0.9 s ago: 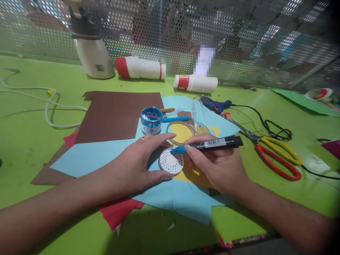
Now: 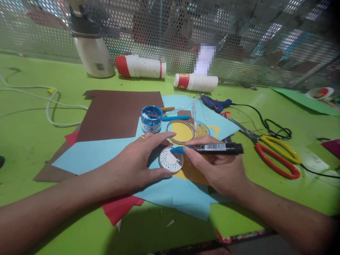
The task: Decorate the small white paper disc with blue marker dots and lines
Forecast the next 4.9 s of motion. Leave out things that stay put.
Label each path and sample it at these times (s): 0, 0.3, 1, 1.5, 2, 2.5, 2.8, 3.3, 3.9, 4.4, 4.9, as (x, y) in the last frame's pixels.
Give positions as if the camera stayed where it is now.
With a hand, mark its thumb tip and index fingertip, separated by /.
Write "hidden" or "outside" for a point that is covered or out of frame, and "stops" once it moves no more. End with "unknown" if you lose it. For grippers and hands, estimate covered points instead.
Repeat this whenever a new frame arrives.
black marker with blue tip: (207, 149) (227, 145) (218, 146) (210, 141) (206, 144) (205, 144) (204, 143) (202, 143) (225, 138) (213, 142) (208, 143)
right hand: (185, 149)/(186, 148) (196, 143)/(197, 143) (193, 147)/(189, 141) (192, 146)/(189, 147) (186, 150)/(184, 146) (184, 149)/(182, 146) (182, 148)/(183, 146) (181, 146)/(184, 148) (192, 140)/(195, 143) (191, 144)/(189, 145) (186, 146)/(185, 146)

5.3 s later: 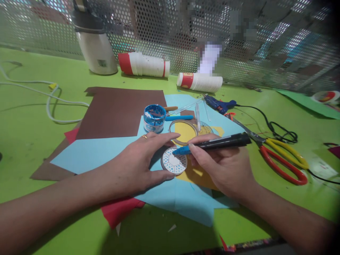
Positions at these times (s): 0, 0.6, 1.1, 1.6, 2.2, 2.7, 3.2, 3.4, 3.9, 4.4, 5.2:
black marker with blue tip: (212, 145) (212, 146) (212, 146) (231, 139) (236, 139) (238, 134) (235, 134) (233, 132) (229, 132) (247, 124) (258, 118)
left hand: (174, 172)/(179, 135) (173, 172)/(178, 135) (174, 172)/(178, 135) (173, 173)/(177, 135) (169, 174)/(177, 131) (173, 173)/(177, 132) (172, 173)/(177, 134) (173, 172)/(177, 134) (174, 172)/(178, 134) (173, 169)/(177, 133) (136, 108)/(140, 104)
right hand: (190, 147)/(189, 147) (191, 147)/(192, 150) (191, 146)/(192, 150) (208, 137)/(206, 142) (212, 138)/(207, 129) (218, 135)/(212, 139) (218, 132)/(212, 135) (221, 127)/(213, 134) (219, 125)/(209, 135) (234, 121)/(225, 122) (245, 109)/(233, 103)

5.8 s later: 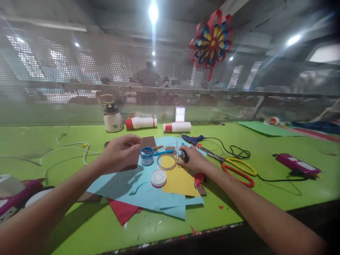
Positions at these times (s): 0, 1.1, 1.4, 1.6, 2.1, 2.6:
black marker with blue tip: (184, 154) (188, 150) (188, 168) (189, 171) (183, 169) (189, 152)
clear plastic protractor: hidden (170, 158) (168, 171) (170, 171) (163, 167) (148, 159)
left hand: (143, 146)/(143, 144) (167, 157)/(162, 152) (165, 166)/(161, 156) (165, 161)/(162, 153) (158, 155)/(155, 155) (147, 151)/(149, 146)
right hand: (179, 155)/(180, 151) (175, 149)/(180, 143) (175, 165)/(176, 161) (175, 167)/(175, 165) (169, 165)/(169, 161) (191, 156)/(180, 149)

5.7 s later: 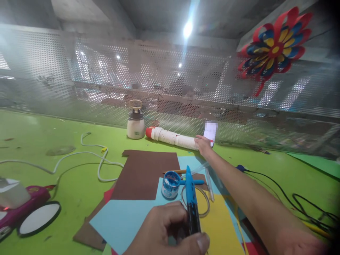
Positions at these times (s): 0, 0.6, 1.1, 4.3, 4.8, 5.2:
black marker with blue tip: (192, 205) (186, 197) (135, 159) (130, 153) (138, 157) (144, 160)
clear plastic protractor: hidden hidden (150, 178) (149, 189) (156, 190) (160, 191)
uneven stack of red and white paper cups: (161, 135) (161, 135) (157, 132) (195, 119) (217, 147) (206, 146)
neat stack of red and white paper cups: hidden (182, 141) (175, 143) stops
left hand: (212, 237)/(211, 246) (205, 226)/(206, 223) (152, 158)/(162, 158) (146, 160)/(146, 162) unknown

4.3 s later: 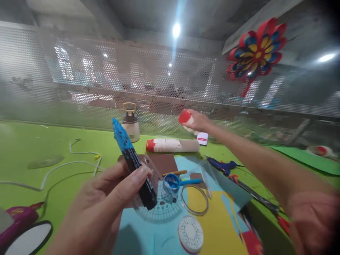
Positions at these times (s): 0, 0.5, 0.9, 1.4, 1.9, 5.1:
black marker with blue tip: (134, 164) (142, 166) (147, 168) (153, 169) (153, 169) (150, 130)
clear plastic protractor: (158, 200) (163, 200) (167, 199) (170, 198) (170, 198) hidden
uneven stack of red and white paper cups: (190, 120) (215, 146) (205, 146) (202, 144) (201, 144) hidden
right hand: (184, 122)/(186, 112) (208, 146)/(206, 142) (197, 146)/(194, 141) (196, 143)/(195, 138) (195, 144)/(193, 139) unknown

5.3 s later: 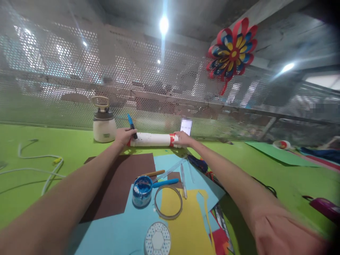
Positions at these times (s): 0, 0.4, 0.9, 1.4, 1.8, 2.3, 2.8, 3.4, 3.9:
black marker with blue tip: (132, 126) (128, 124) (131, 138) (162, 203) (169, 211) (161, 213) (165, 216) (219, 182) (202, 191)
clear plastic protractor: hidden hidden (142, 161) outside outside outside outside (139, 204) (119, 246)
neat stack of red and white paper cups: (150, 140) (147, 139) (146, 146) stops
left hand: (135, 126)/(133, 125) (132, 125)/(130, 124) (142, 144)/(141, 151) (180, 228)/(181, 216) (192, 235)/(186, 229) (178, 239)/(176, 236) (178, 249)/(178, 246) (133, 190)/(138, 186) (131, 221)/(135, 217)
right hand: (173, 138)/(173, 134) (178, 134)/(179, 130) (189, 135)/(189, 131) (190, 217)/(180, 206) outside/(177, 231) outside/(178, 233) outside/(158, 239) (217, 206)/(215, 179) (195, 200)/(188, 190)

